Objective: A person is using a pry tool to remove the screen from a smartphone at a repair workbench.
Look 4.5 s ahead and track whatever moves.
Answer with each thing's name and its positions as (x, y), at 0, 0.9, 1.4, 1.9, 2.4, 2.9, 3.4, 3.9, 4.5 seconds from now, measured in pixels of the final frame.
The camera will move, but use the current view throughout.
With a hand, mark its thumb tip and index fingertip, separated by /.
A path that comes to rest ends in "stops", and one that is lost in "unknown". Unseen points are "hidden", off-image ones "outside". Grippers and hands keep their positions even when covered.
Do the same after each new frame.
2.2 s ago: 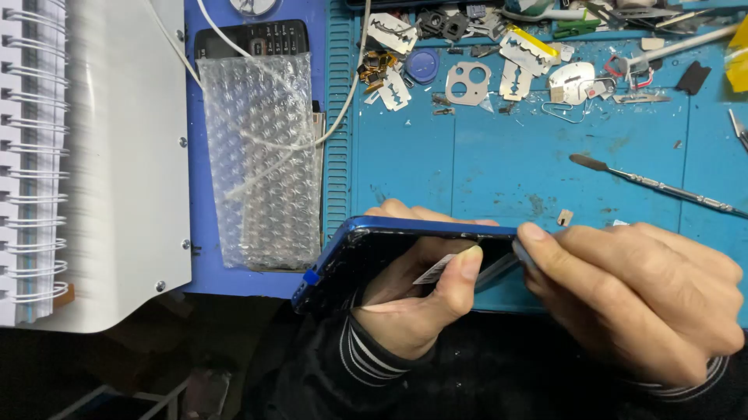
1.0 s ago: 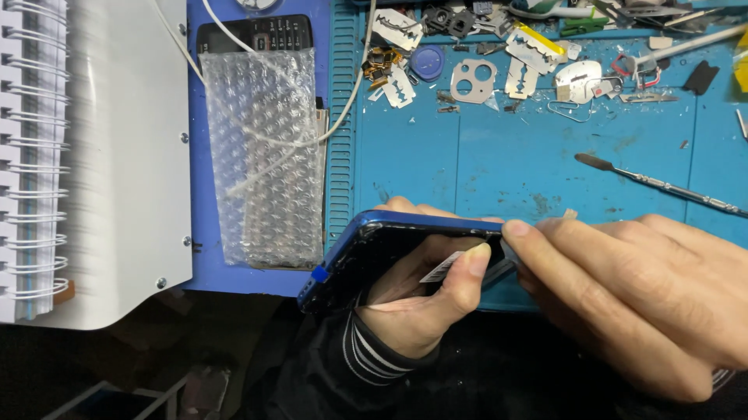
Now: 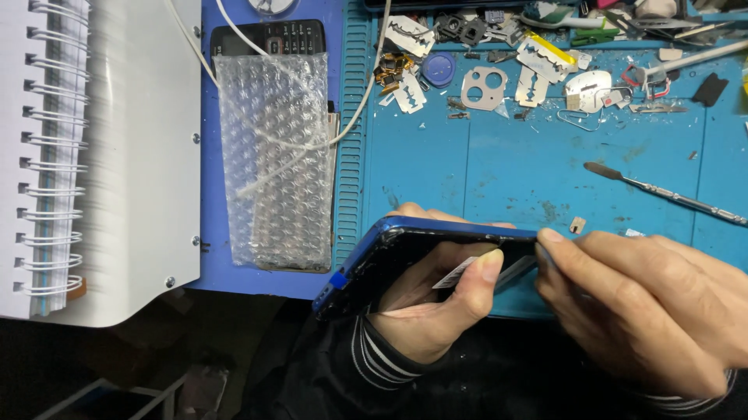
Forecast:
small thin plastic pry pick: (542, 252) (521, 254) (515, 257) (540, 254) (537, 254) (531, 260) (522, 247) (504, 244) (502, 242)
left hand: (493, 271)/(497, 252) (489, 269)/(483, 243) (490, 272)/(490, 241) (492, 272)/(475, 245) (488, 271)/(475, 239) (488, 271)/(468, 246) (490, 264)/(497, 233) (481, 260)/(485, 224) (486, 263)/(479, 221)
right hand: (548, 256)/(550, 237) (572, 286)/(526, 243) (567, 302)/(521, 248) (557, 296)/(543, 241) (573, 299)/(542, 247) (572, 295)/(537, 250) (521, 252)/(531, 234) (508, 248)/(512, 229) (500, 254)/(506, 225)

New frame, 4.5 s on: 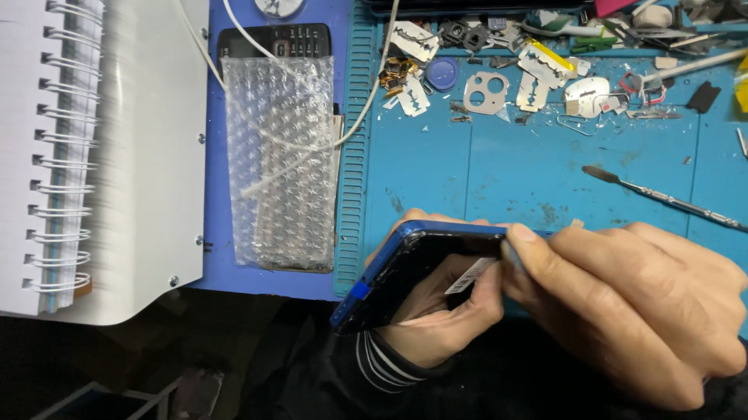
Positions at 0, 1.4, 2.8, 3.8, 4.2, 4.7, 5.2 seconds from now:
small thin plastic pry pick: (511, 252) (529, 256) (508, 262) (503, 260) (492, 252) (527, 257) (474, 260)
right hand: (508, 264)/(516, 236) (527, 260)/(534, 244) (511, 296)/(510, 248) (496, 272)/(507, 248) (491, 259)/(500, 233) (525, 251)/(540, 244) (466, 271)/(477, 245)

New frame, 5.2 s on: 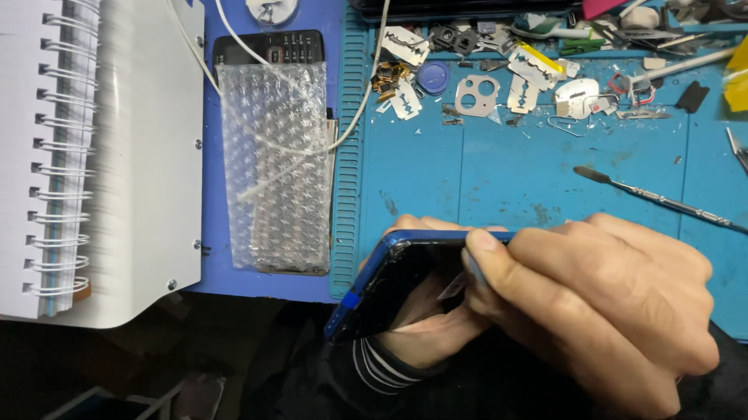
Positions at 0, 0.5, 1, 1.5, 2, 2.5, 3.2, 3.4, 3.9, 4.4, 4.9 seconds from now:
blue smartphone with black screen: (444, 280) (463, 279) (458, 280) (464, 280) (460, 275) (458, 270) (458, 266) (457, 265) (458, 268) stops
small thin plastic pry pick: (471, 261) (510, 260) (537, 261) (535, 262) (521, 260) (526, 255) (528, 241) (527, 243) stops
left hand: (501, 284)/(475, 237) (518, 282)/(491, 238) (494, 289)/(493, 254) (500, 293)/(485, 251) (499, 293)/(509, 259) (499, 286)/(505, 247) (498, 279)/(499, 251) (498, 281)/(496, 243) (502, 282)/(503, 251) (501, 290)/(502, 255) (501, 290)/(509, 250)
right hand: (463, 271)/(475, 246) (493, 274)/(505, 249) (557, 309)/(538, 251) (575, 311)/(538, 258) (547, 302)/(528, 249) (560, 273)/(526, 240) (533, 280)/(547, 246) (530, 282)/(542, 250) (539, 287)/(543, 252) (550, 300)/(532, 253) (543, 294)/(545, 255)

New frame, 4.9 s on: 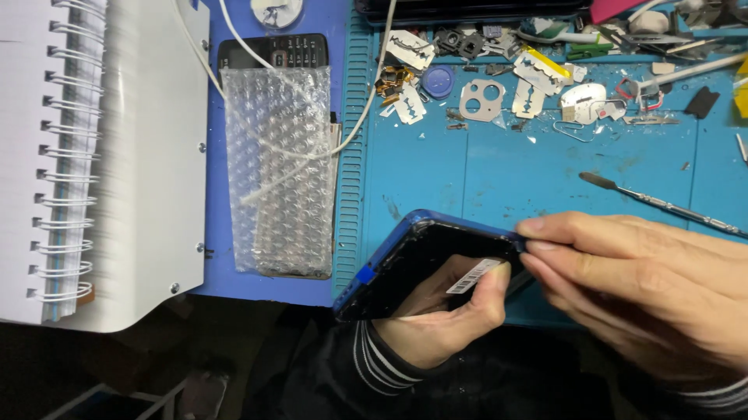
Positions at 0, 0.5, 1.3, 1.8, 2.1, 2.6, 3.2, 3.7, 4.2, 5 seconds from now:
small thin plastic pry pick: (521, 243) (524, 242) (513, 240) (510, 241) (503, 241) (500, 241) (508, 241) (517, 247) (518, 244) (513, 249)
left hand: (497, 287)/(505, 246) (501, 289)/(502, 256) (494, 289)/(503, 252) (498, 287)/(481, 235) (495, 279)/(482, 238) (498, 278)/(490, 249) (500, 282)/(498, 240) (500, 279)/(483, 238) (503, 282)/(491, 238) (494, 282)/(481, 251)
right hand: (540, 290)/(541, 251) (543, 281)/(549, 248) (538, 291)/(529, 245) (529, 286)/(532, 249) (522, 292)/(526, 249) (518, 300)/(515, 250) (527, 292)/(528, 250) (534, 294)/(533, 253) (539, 289)/(536, 249) (543, 293)/(518, 252)

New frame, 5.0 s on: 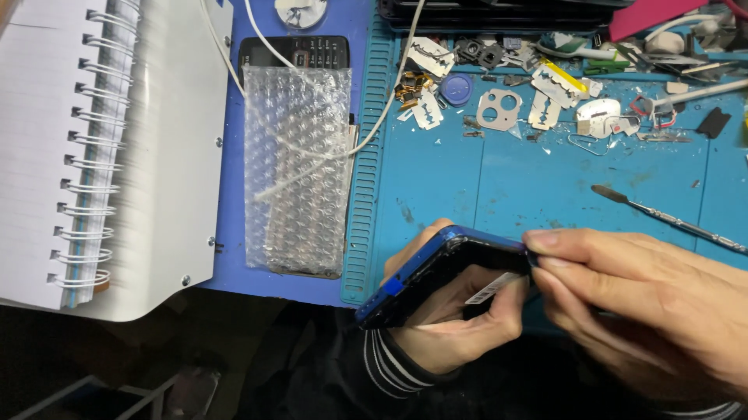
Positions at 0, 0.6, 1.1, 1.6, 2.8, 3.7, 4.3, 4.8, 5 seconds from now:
left hand: (515, 288)/(505, 257) (513, 286)/(511, 258) (511, 285)/(499, 245) (517, 286)/(508, 241) (519, 290)/(506, 256) (517, 287)/(507, 251) (521, 290)/(508, 257) (518, 290)/(504, 260) (520, 288)/(507, 255)
right hand: (559, 302)/(538, 260) (548, 304)/(540, 263) (553, 303)/(537, 254) (547, 297)/(559, 258) (562, 305)/(547, 262) (546, 307)/(544, 256) (558, 301)/(559, 265) (563, 300)/(555, 266) (568, 299)/(548, 263)

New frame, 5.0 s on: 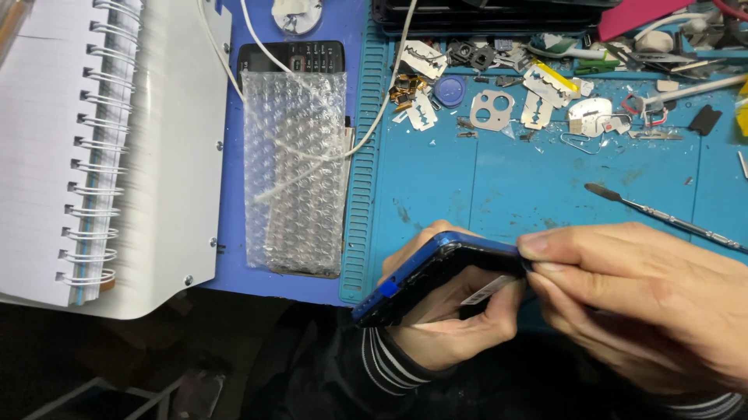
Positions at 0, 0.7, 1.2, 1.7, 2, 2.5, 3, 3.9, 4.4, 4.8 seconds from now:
small thin plastic pry pick: (526, 264) (514, 258) (515, 260) (521, 264) (530, 266) (526, 266) (527, 268) (518, 269) (517, 270) (573, 237)
left hand: (511, 287)/(497, 254) (503, 295)/(483, 253) (504, 290)/(489, 253) (509, 289)/(496, 257) (511, 290)/(504, 257) (509, 289)/(502, 260) (511, 292)/(502, 262) (506, 296)/(495, 258) (508, 291)/(500, 257) (497, 298)/(506, 265)
right hand: (559, 297)/(538, 262) (542, 295)/(529, 257) (534, 293)/(539, 259) (537, 294)/(542, 261) (560, 300)/(539, 265) (541, 295)/(549, 263) (553, 300)/(540, 266) (549, 307)/(522, 271) (545, 310)/(527, 277) (596, 266)/(600, 239)

